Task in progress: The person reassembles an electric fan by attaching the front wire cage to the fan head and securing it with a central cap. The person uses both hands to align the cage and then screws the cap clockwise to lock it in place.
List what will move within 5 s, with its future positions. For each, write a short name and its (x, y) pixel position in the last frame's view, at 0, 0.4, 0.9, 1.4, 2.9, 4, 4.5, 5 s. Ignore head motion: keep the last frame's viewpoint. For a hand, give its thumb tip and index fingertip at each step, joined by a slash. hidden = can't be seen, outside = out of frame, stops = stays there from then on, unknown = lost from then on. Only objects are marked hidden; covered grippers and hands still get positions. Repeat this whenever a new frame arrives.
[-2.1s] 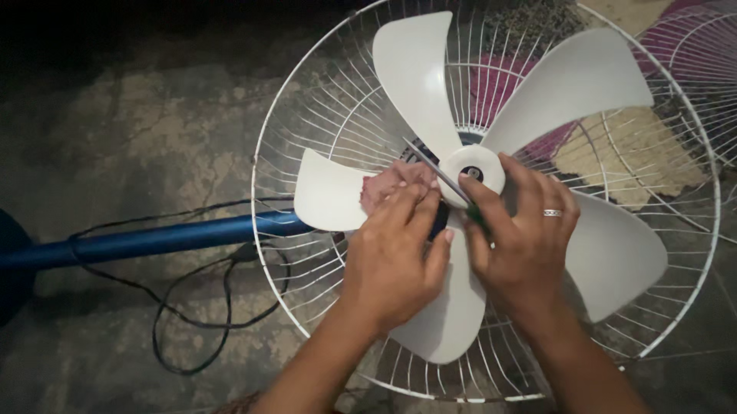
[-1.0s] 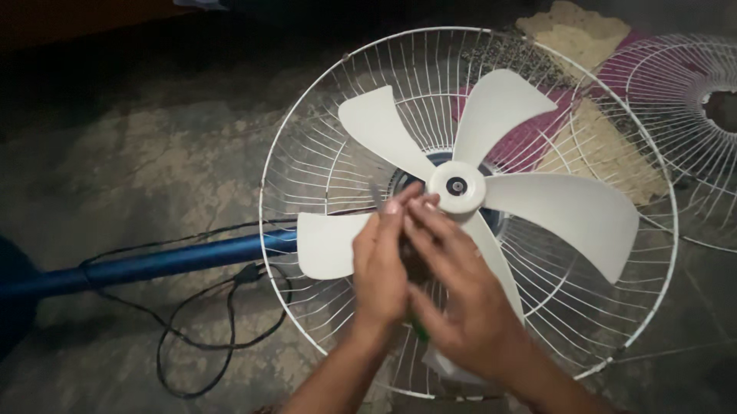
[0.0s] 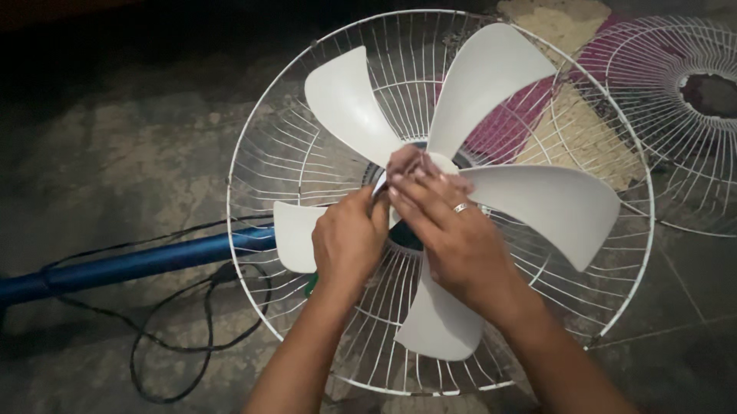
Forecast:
pink cleaning cloth: (420, 168) (439, 142) (462, 170) (482, 231) (422, 213) (326, 196) (306, 190) (319, 192)
green-handled screwdriver: (340, 244) (345, 240) (344, 234) (372, 248) (261, 208) (278, 240) (265, 235) (263, 195)
white five-blade fan propeller: (428, 182) (428, 179) (430, 177) (434, 179) (432, 178) (437, 167) (445, 158) (433, 158)
left hand: (384, 197)/(375, 198) (395, 194)/(376, 185) (392, 231)/(384, 183) (390, 233)/(395, 228) (288, 209)/(254, 192) (289, 208)/(277, 203) (282, 208)/(271, 207) (266, 208)/(263, 201)
right hand: (430, 229)/(393, 189) (418, 223)/(441, 148) (467, 202)/(469, 176) (446, 233)/(463, 232) (439, 222)/(447, 204) (344, 230)/(322, 197) (314, 232)/(301, 196) (271, 242)/(264, 203)

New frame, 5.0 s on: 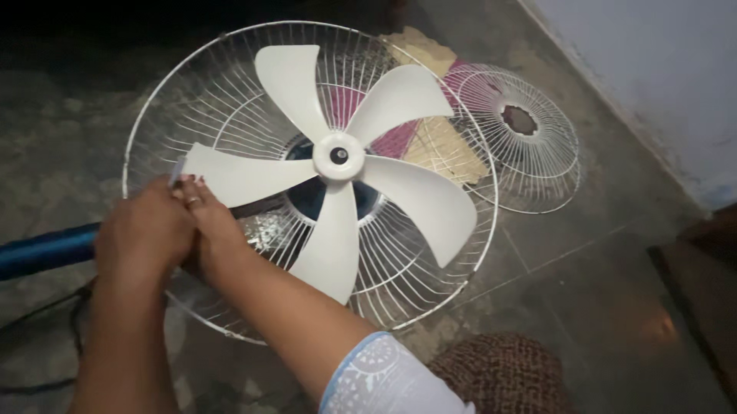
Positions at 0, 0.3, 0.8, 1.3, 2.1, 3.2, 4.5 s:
pink cleaning cloth: (246, 170) (258, 167) (282, 162) (416, 179) hidden (532, 230) (532, 230)
green-handled screwdriver: (170, 186) (168, 183) (168, 208) (430, 193) (515, 215) (524, 238) (524, 238)
white wire front fan cage: (518, 123) (518, 123) (518, 123) (518, 123) (518, 123) (619, 39) (375, 110)
left hand: (182, 192)/(174, 190) (176, 188)/(169, 182) (212, 170)/(206, 143) (374, 127)/(407, 117) (466, 166)/(457, 132) (456, 131)/(437, 116) (214, 195)/(102, 161)
right hand: (180, 237)/(171, 196) (192, 206)/(181, 176) (296, 183)/(279, 164) (435, 173)/(412, 170) (507, 209)/(511, 207) (575, 156)/(604, 92) (450, 324)/(433, 262)

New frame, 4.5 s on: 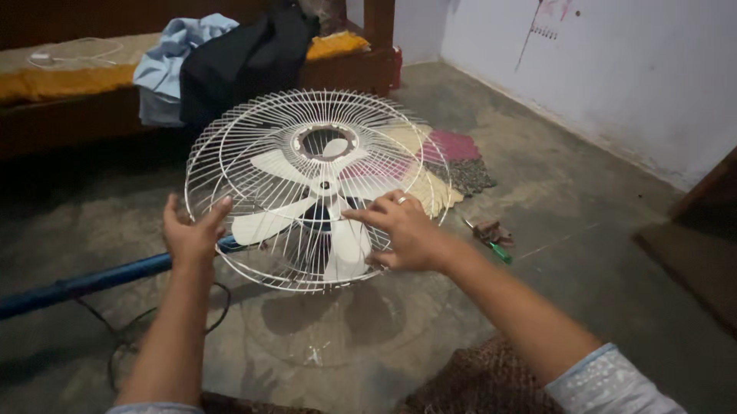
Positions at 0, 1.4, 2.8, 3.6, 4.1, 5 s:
pink cleaning cloth: (493, 235) (493, 235) (493, 235) (506, 214) (469, 171) (240, 216)
white wire front fan cage: (322, 149) (373, 151) (324, 175) (342, 166) (348, 157) (316, 174)
left hand: (231, 205)/(178, 198) (258, 192)/(255, 187) (283, 202)/(260, 168) (377, 226)/(366, 192) (414, 220)/(402, 175) (222, 223)/(214, 207)
right hand: (373, 264)/(345, 216) (436, 171)/(424, 168) (458, 219)/(457, 206) (474, 199)/(480, 186) (413, 173)/(411, 160) (322, 225)/(326, 195)

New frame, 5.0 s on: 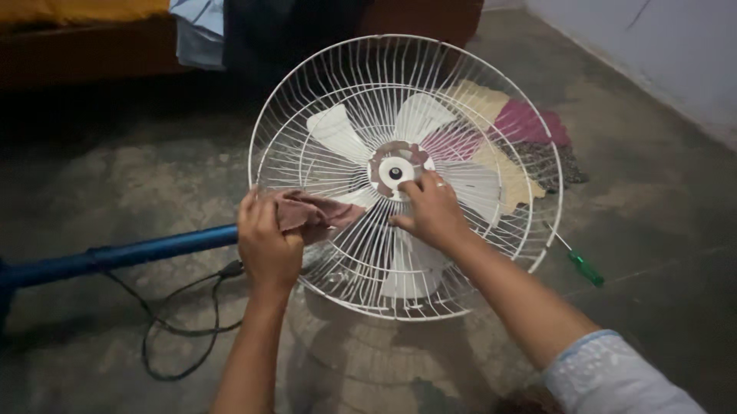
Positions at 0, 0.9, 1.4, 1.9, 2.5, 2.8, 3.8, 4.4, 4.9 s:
pink cleaning cloth: (311, 215) (290, 209) (302, 213) (313, 211) (348, 224) (348, 246) (370, 199) (350, 204) (343, 223)
left hand: (288, 219)/(281, 199) (292, 209)/(279, 190) (297, 217)/(282, 198) (292, 207)/(280, 195) (359, 263)/(349, 226) (313, 245)/(306, 226) (302, 247)/(295, 238) (296, 247)/(287, 240) (297, 246)/(287, 240)
right hand: (392, 224)/(400, 189) (395, 217)/(400, 193) (395, 217)/(397, 195) (363, 269)/(390, 200) (363, 269)/(388, 201) (363, 272)/(388, 200) (369, 205)/(369, 198) (347, 217)/(346, 204) (366, 231)/(342, 222)

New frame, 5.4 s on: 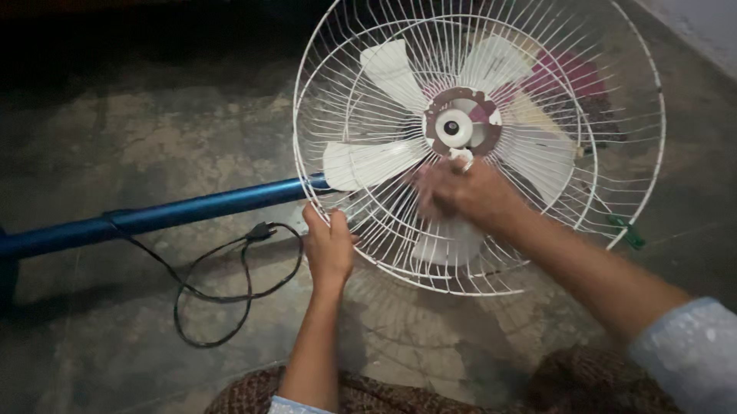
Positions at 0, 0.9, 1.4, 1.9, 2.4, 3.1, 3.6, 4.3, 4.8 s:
pink cleaning cloth: (428, 190) (396, 204) (401, 187) (401, 159) (356, 186) (325, 171) (391, 156) (431, 193) (424, 185)
white wire front fan cage: (463, 124) (466, 125) (466, 126) (466, 126) (465, 121) (465, 125) (457, 124) (478, 126) (485, 125)
left hand: (336, 213)/(319, 202) (337, 214)/(325, 206) (338, 215)/(324, 206) (338, 200)/(323, 203) (330, 198)/(319, 198) (326, 202)/(323, 201) (329, 202)/(325, 200) (448, 225)/(457, 185) (428, 199)/(417, 150)
right hand: (436, 196)/(418, 177) (383, 228)/(385, 208) (401, 194)/(397, 178) (406, 157)/(415, 155) (345, 201)/(345, 188) (328, 173)/(327, 164) (393, 165)/(396, 159) (457, 248)/(445, 212) (524, 269)/(533, 222)

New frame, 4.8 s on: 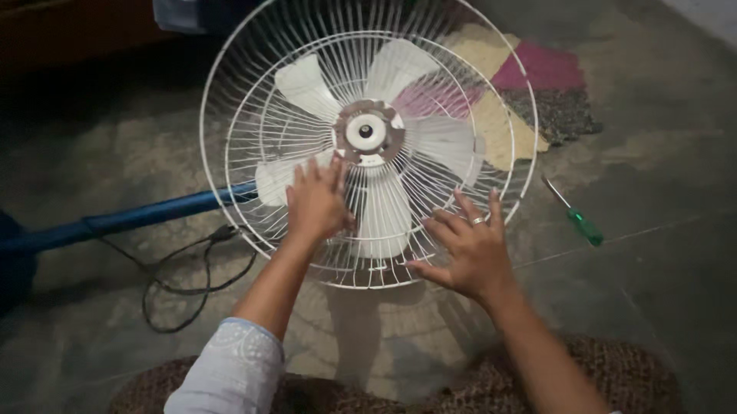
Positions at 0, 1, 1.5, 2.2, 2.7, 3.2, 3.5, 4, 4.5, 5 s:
pink cleaning cloth: (342, 190) (369, 244) (378, 191) (351, 194) (360, 196) (384, 179) (424, 252) (419, 230) (436, 241) (423, 191)
left hand: (346, 203)/(334, 158) (366, 252)/(378, 239) (388, 203)/(380, 176) (364, 210)/(353, 192) (363, 198)/(366, 192) (384, 180)/(376, 175) (422, 260)/(418, 253) (415, 229)/(417, 218) (441, 245)/(438, 234) (422, 192)/(416, 183)
right hand: (410, 265)/(429, 221) (430, 245)/(442, 232) (435, 240)/(440, 226) (449, 228)/(444, 202) (482, 226)/(514, 171) (481, 227)/(512, 174) stops

